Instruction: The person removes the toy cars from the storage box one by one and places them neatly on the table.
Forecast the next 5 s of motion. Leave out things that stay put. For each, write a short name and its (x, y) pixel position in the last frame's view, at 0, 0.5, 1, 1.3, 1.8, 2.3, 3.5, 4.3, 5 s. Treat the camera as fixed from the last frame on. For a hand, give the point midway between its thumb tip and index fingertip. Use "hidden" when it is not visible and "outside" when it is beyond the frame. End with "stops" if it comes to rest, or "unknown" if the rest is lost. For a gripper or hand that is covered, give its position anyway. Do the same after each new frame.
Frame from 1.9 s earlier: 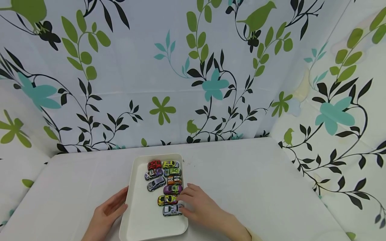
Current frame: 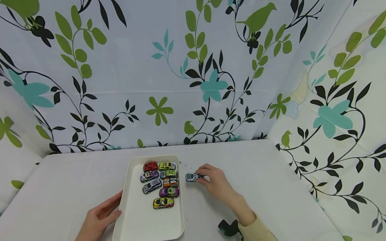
silver-white toy car: (195, 177) (201, 176) (201, 171) stops
right hand: (193, 178) (199, 174) (200, 170) (201, 167) (200, 166) (202, 166) (191, 166) (171, 183) (161, 202)

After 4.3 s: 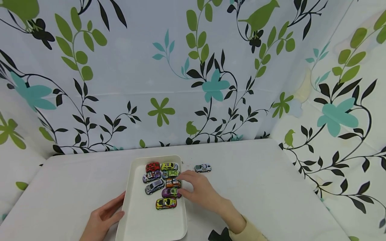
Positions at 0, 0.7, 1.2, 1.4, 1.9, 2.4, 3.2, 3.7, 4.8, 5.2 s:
yellow toy car with black windows: (166, 204) (166, 204) (168, 205) (168, 206) (168, 206) (167, 202) (180, 189) (189, 184) (203, 177) (205, 177)
right hand: (174, 184) (164, 203) (165, 205) (165, 206) (165, 206) (164, 201) (177, 189) (187, 185) (201, 176) (202, 177)

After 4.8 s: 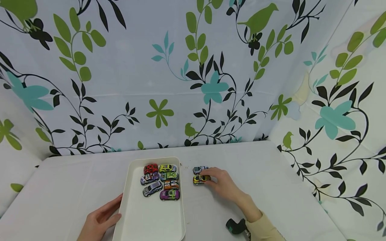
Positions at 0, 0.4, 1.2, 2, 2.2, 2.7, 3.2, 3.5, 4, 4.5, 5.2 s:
right hand: (199, 178) (201, 179) (203, 178) (204, 177) (204, 176) (203, 173) (189, 178) (182, 181) (166, 191) (166, 196) (167, 197)

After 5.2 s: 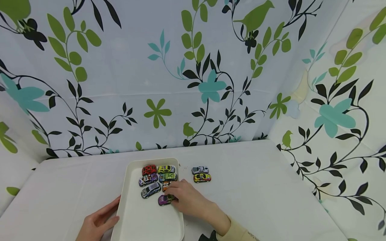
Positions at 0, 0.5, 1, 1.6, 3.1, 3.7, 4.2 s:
purple and green toy car: (168, 199) (167, 198) (167, 194) (176, 190) (203, 185) stops
right hand: (165, 198) (164, 197) (165, 194) (173, 189) (200, 184) stops

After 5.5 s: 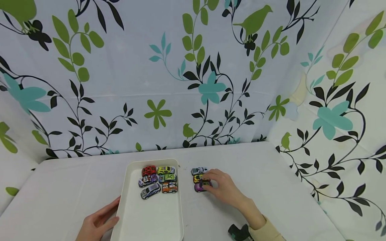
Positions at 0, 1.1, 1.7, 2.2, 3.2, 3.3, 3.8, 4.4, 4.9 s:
orange and white toy car: (169, 187) (169, 187) (169, 187) (169, 187) (168, 186) (169, 184) (172, 182) (182, 183) (188, 182)
right hand: (198, 182) (175, 182) (163, 185) (164, 187) (163, 185) (163, 184) (168, 181) (177, 183) (183, 182)

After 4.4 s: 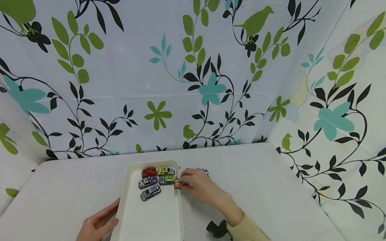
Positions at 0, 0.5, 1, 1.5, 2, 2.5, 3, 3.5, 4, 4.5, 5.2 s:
orange and white toy car: (182, 185) (188, 183) (201, 174) (210, 170) (216, 170) stops
right hand: (178, 184) (183, 184) (196, 176) (205, 171) (211, 169) (212, 170) (211, 169) (211, 169) (211, 168) (206, 167) (177, 172)

